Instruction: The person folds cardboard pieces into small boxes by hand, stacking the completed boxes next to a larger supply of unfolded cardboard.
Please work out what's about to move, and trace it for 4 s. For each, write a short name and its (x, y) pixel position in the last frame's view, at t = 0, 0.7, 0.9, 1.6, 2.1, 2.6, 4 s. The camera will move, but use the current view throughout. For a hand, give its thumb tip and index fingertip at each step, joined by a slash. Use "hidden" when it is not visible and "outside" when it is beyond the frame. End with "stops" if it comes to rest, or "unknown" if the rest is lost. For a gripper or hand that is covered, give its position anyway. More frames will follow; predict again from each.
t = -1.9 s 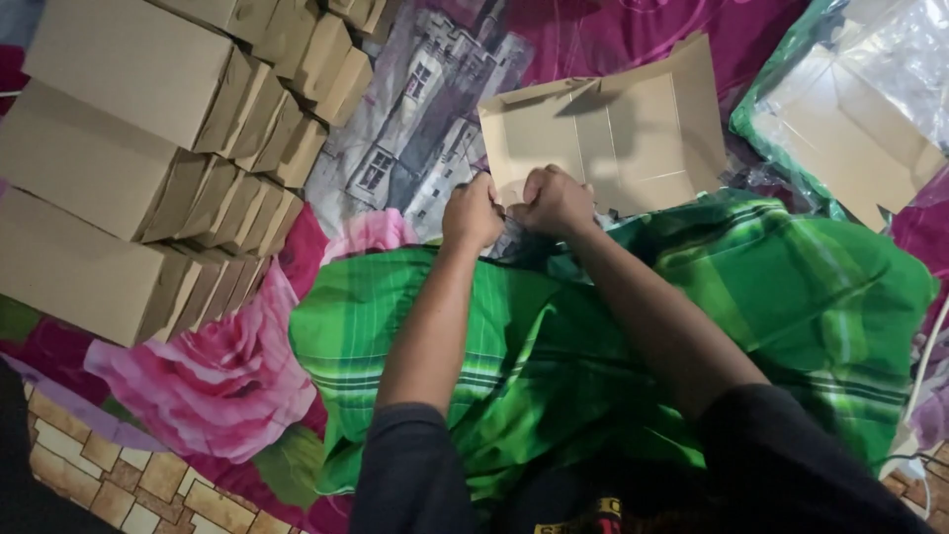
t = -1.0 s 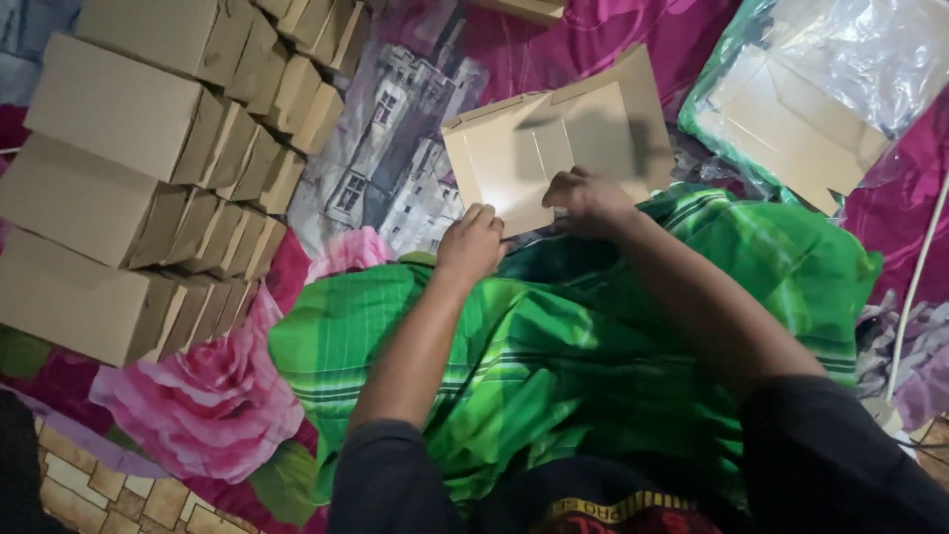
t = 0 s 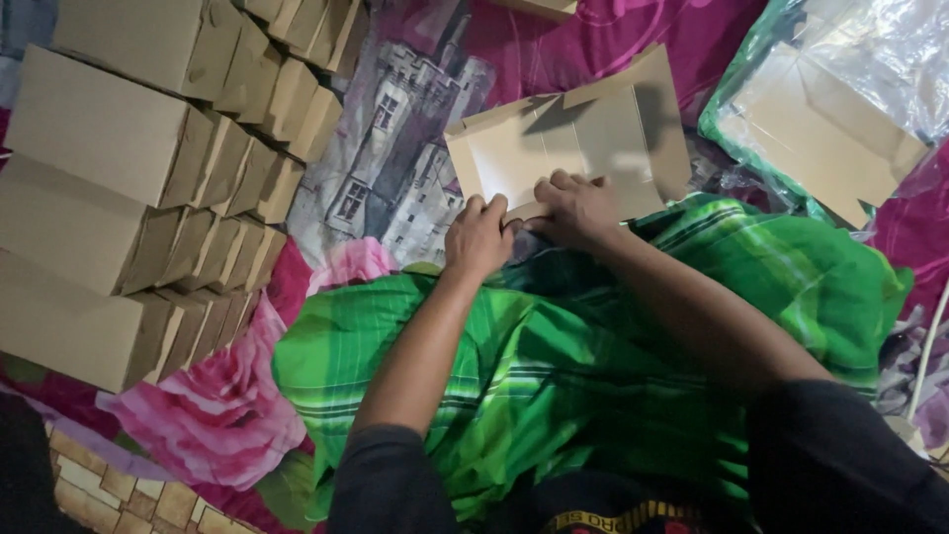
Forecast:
brown cardboard box blank: (566, 145) (567, 144) (567, 141) (563, 147) (529, 158) (515, 166) (516, 171)
left hand: (510, 226)/(499, 219) (506, 219)/(494, 211) (506, 216)/(499, 209) (503, 228)/(498, 224) (483, 235)/(482, 232) (516, 242)/(510, 217) (514, 227)/(501, 217)
right hand: (530, 226)/(543, 202) (547, 201)/(549, 186) (560, 204)/(558, 189) (554, 210)/(557, 187) (588, 225)/(576, 202) (543, 224)/(546, 215) (521, 223)/(554, 206)

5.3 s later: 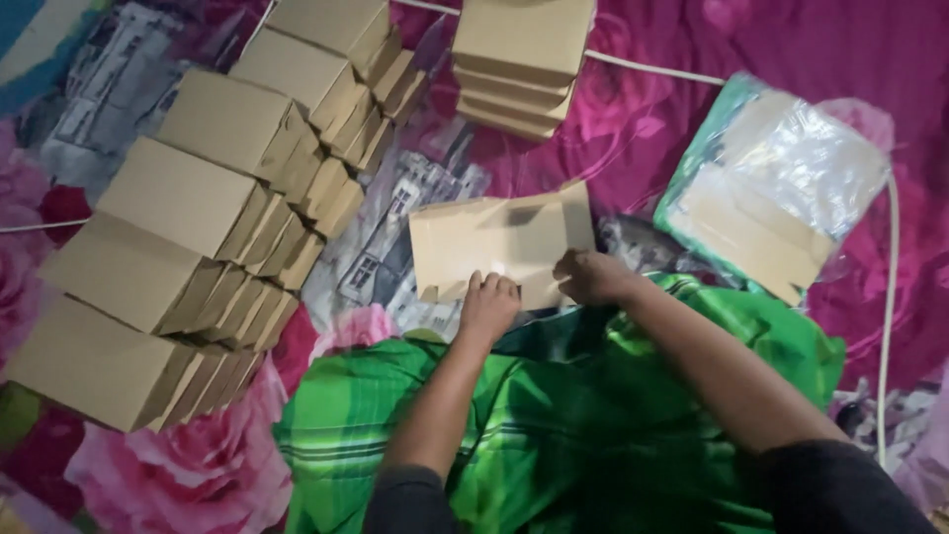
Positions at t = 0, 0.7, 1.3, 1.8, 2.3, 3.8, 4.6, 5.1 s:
brown cardboard box blank: (501, 249) (486, 248) (488, 246) (489, 243) (481, 246) (484, 247) (457, 253) (457, 248)
left hand: (512, 290)/(511, 287) (512, 294)/(510, 285) (527, 297)/(523, 292) (531, 306)/(526, 297) (518, 275)/(512, 275) (521, 284)/(522, 278) (524, 304)/(528, 269) (529, 268)/(534, 261)
right hand: (561, 287)/(558, 276) (547, 301)/(554, 283) (565, 296)/(559, 279) (557, 293)/(560, 275) (553, 263)/(554, 251) (570, 264)/(564, 255) (547, 280)/(554, 271) (550, 258)/(557, 251)

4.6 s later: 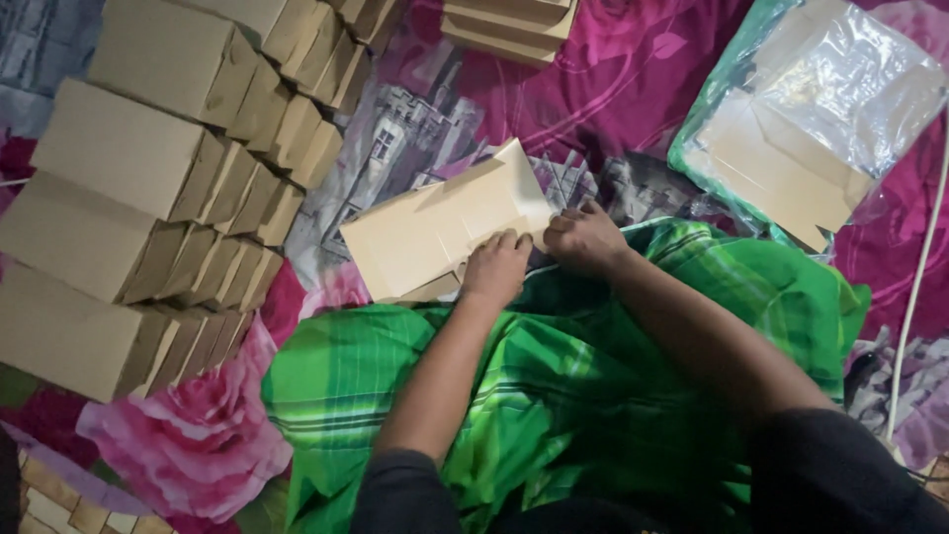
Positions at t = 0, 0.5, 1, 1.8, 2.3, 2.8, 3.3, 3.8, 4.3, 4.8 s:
brown cardboard box blank: (448, 223) (447, 216) (449, 213) (420, 247) (519, 395) outside (432, 492) (390, 405) (481, 473) (509, 470)
left hand: (520, 276)/(524, 238) (524, 238)/(530, 229) (527, 230)/(529, 223) (494, 220)/(491, 228) (379, 381)/(395, 377) (336, 517)/(338, 507) (296, 500)/(294, 485) (314, 373)/(265, 352) (393, 492)/(386, 479) (421, 486)/(417, 478)
right hand: (545, 250)/(552, 239) (548, 225)/(556, 216) (551, 210)/(562, 196) (712, 313)/(718, 280) (633, 383)/(675, 278) outside/(572, 494) outside/(542, 460) (471, 456)/(462, 451) (497, 445)/(479, 432) (514, 441)/(506, 410)

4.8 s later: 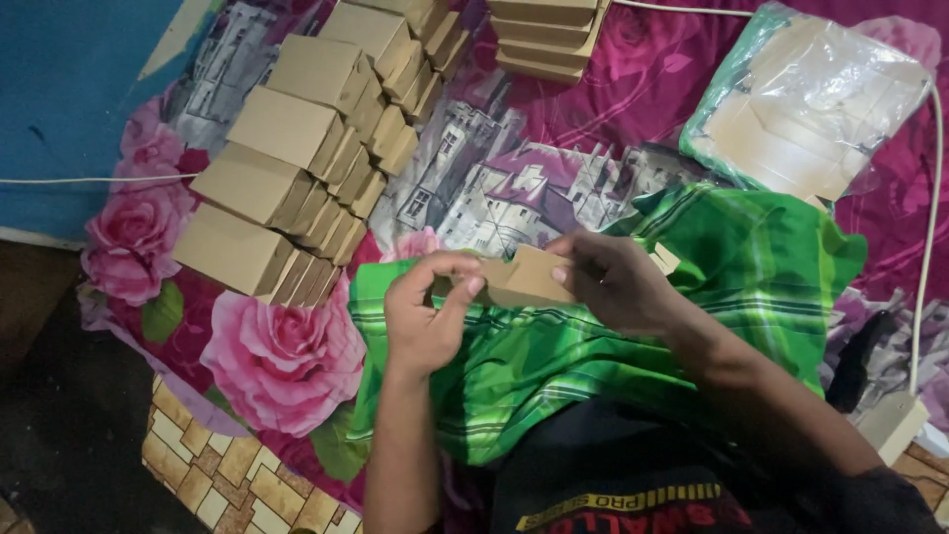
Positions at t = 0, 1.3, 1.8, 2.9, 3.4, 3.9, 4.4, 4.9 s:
brown cardboard box blank: (546, 279) (572, 303) (571, 298) (571, 298) (574, 294) stops
left hand: (480, 276)/(478, 264) (526, 321)/(537, 299) (522, 329)/(537, 323) (529, 343)/(545, 338) (529, 344)/(546, 337) (531, 351)/(542, 346) (539, 359)/(543, 360) (529, 366)/(522, 337)
right hand: (550, 268)/(545, 246) (568, 300)/(562, 297) (552, 328)/(545, 324) (553, 325)/(547, 326) (549, 327)/(546, 324) (559, 335)/(558, 329) stops

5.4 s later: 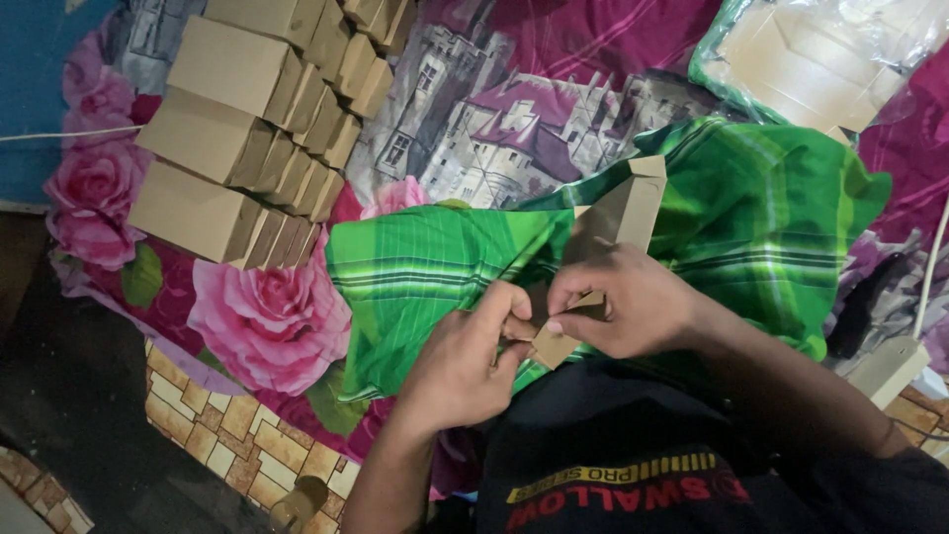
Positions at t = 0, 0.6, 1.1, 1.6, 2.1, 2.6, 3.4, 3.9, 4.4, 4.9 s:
brown cardboard box blank: (581, 258) (589, 253) (598, 243) (603, 245) (594, 238) (579, 225) (569, 210) (571, 222) (581, 231) (559, 202)
left hand: (523, 353)/(526, 319) (527, 345)/(525, 306) (531, 341)/(521, 310) (535, 344)/(538, 311) (527, 323)/(521, 295) (546, 308)/(535, 288) (541, 297)/(538, 271) (539, 303)/(541, 278) (533, 295)/(523, 269) (553, 299)/(543, 291)
right hand: (555, 323)/(555, 319) (556, 315)/(556, 312) (554, 326)/(559, 324) (555, 332)/(560, 325) (556, 301)/(551, 301) (553, 294)/(562, 298) (552, 288)/(547, 280) (549, 286)/(561, 277) (566, 274)/(564, 273) (559, 297)/(572, 289)

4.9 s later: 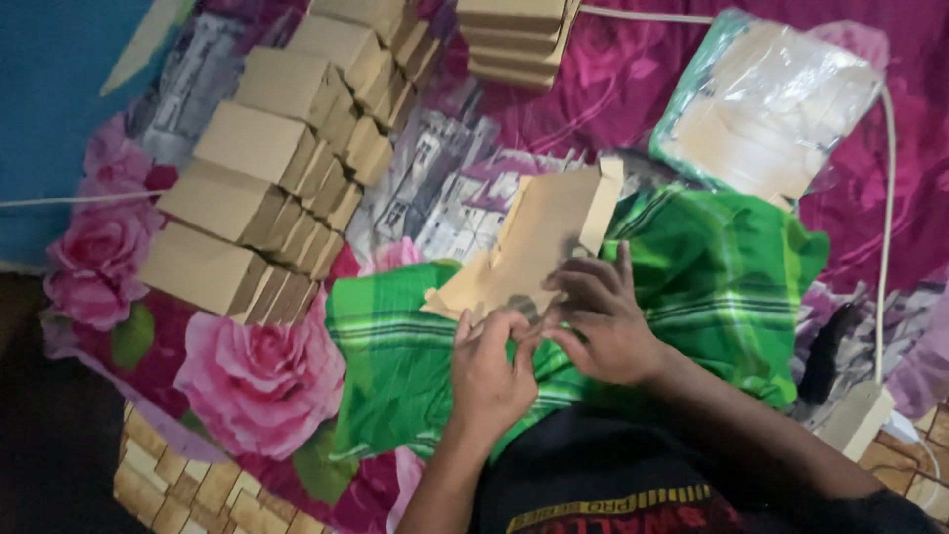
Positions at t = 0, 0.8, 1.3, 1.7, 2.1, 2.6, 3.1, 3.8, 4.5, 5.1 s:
brown cardboard box blank: (537, 249) (568, 227) (529, 261) (532, 260) (528, 247) (537, 242) (536, 239) (519, 274) (525, 253) (535, 219)
left hand: (535, 335)/(526, 328) (553, 335)/(560, 335) (461, 270)/(390, 258) (468, 300)/(460, 274) (515, 326)/(496, 299) (507, 338)/(512, 321) (533, 326)/(498, 297) (488, 318)/(480, 303) (473, 334)/(475, 317) (500, 329)/(496, 317)
right hand: (540, 331)/(552, 324) (558, 307)/(558, 300) (529, 338)/(539, 344) (547, 340)/(537, 315) (530, 284)/(529, 280) (530, 290)/(536, 277) (514, 310)/(514, 304) (510, 326)/(500, 322) (492, 335)/(491, 336) (519, 322)/(523, 326)

